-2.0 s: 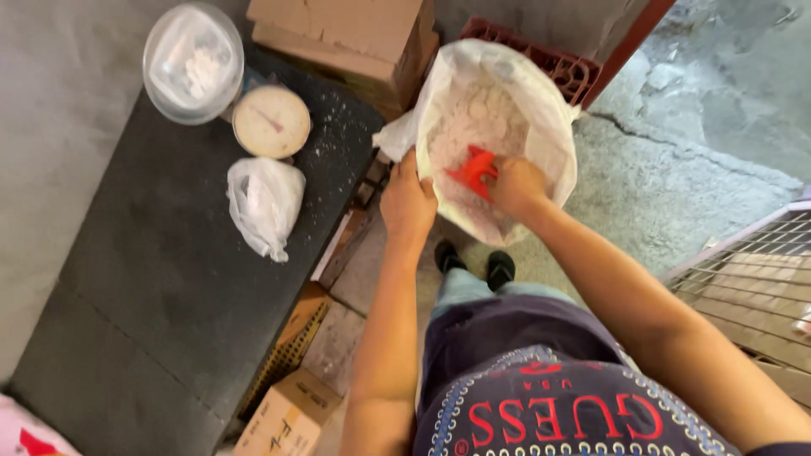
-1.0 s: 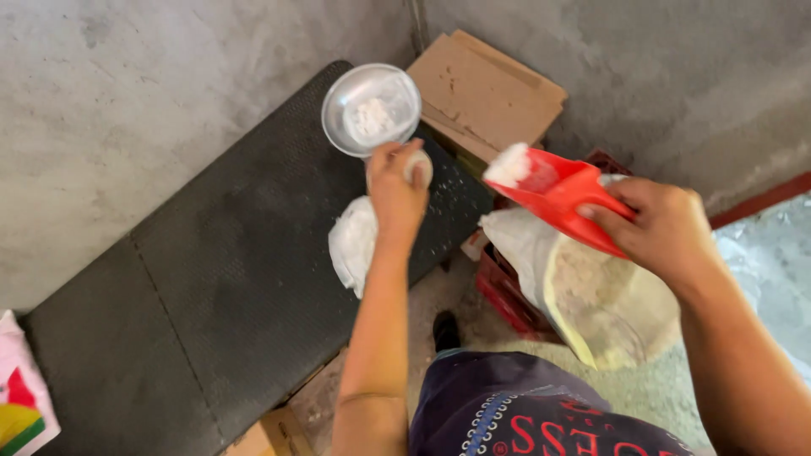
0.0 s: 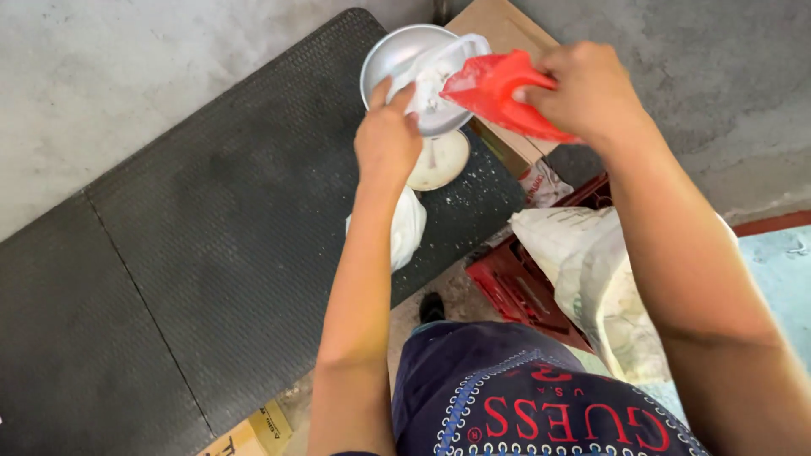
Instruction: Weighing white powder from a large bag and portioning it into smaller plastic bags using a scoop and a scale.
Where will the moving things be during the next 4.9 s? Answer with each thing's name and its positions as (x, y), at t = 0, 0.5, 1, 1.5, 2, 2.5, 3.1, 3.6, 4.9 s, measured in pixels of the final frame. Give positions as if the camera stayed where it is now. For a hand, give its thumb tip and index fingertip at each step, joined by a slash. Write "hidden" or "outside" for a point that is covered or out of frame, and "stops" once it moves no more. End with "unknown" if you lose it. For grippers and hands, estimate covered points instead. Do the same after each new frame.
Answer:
red plastic scoop: (504, 95) (781, 250) (717, 365) (687, 348) (672, 342) (669, 334) (660, 327) (668, 344) (688, 325)
left hand: (410, 117)/(411, 85) (615, 230)/(620, 204) (629, 336)/(602, 330) (624, 337)/(598, 344) (623, 345)/(602, 354) (624, 341)/(605, 345) (630, 334)/(611, 341) (628, 338)/(603, 349) (650, 344)/(621, 357)
right hand: (524, 100)/(547, 87) outside (734, 374)/(742, 374) (703, 341)/(705, 344) (695, 330)/(689, 340) (694, 315)/(686, 321) (678, 323)/(681, 331) (678, 349)/(691, 355) (701, 336)/(708, 335)

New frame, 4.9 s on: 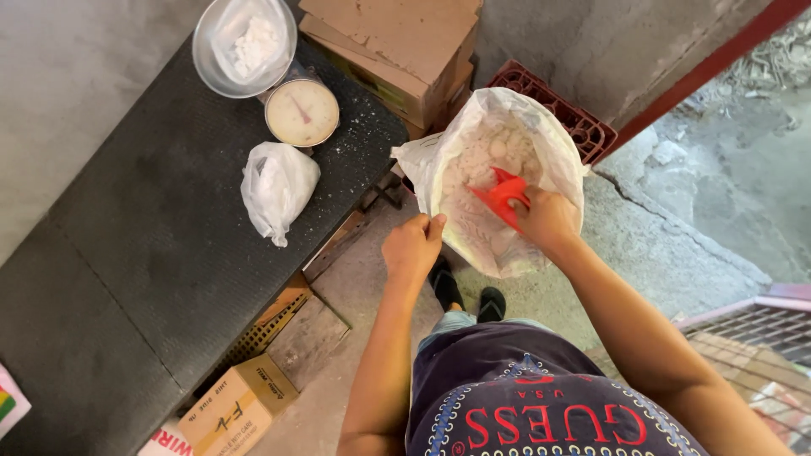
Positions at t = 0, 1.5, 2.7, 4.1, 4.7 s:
red plastic scoop: (504, 198) (208, 40) (544, 211) (501, 212) (490, 203)
left hand: (443, 217)/(429, 236) (213, 84)/(202, 59) (478, 247)/(470, 269) (462, 241)/(462, 264) (445, 222)/(438, 234)
right hand: (513, 203)/(526, 201) (217, 45)/(228, 29) (567, 193)/(569, 202) (507, 212)/(521, 222) (498, 204)/(511, 210)

